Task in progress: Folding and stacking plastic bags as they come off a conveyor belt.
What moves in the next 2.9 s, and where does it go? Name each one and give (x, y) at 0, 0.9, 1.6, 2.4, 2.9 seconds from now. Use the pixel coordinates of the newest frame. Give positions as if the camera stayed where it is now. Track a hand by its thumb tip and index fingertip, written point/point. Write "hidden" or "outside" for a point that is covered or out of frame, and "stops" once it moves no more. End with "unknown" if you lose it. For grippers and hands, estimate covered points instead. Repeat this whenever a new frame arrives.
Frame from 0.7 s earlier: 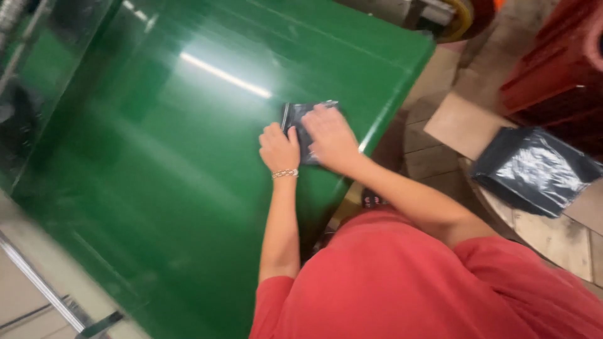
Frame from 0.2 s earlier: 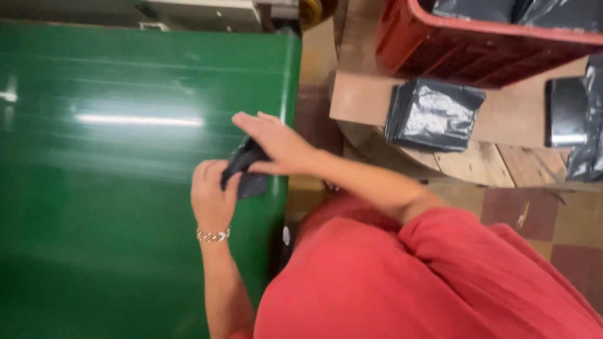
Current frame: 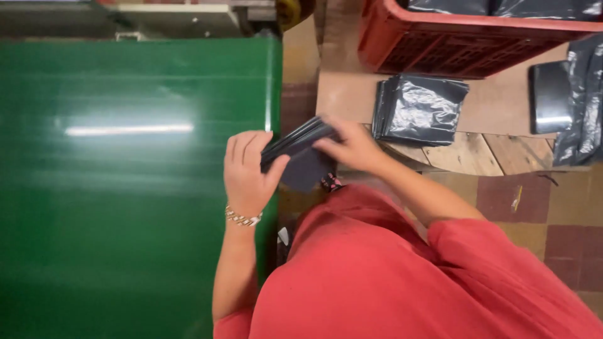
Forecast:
folded black plastic bag: (301, 153) (437, 112) hidden hidden hidden
stack of folded black plastic bags: (420, 110) (420, 110) (400, 131) (321, 216) (356, 248)
left hand: (287, 156)/(270, 136) (409, 104)/(383, 112) (405, 124)/(380, 118) (309, 221)/(298, 210) (288, 232)/(322, 212)
right hand: (319, 142)/(315, 130) (447, 107)/(471, 99) (415, 121)/(423, 120) (338, 210)/(345, 167) (369, 245)/(366, 194)

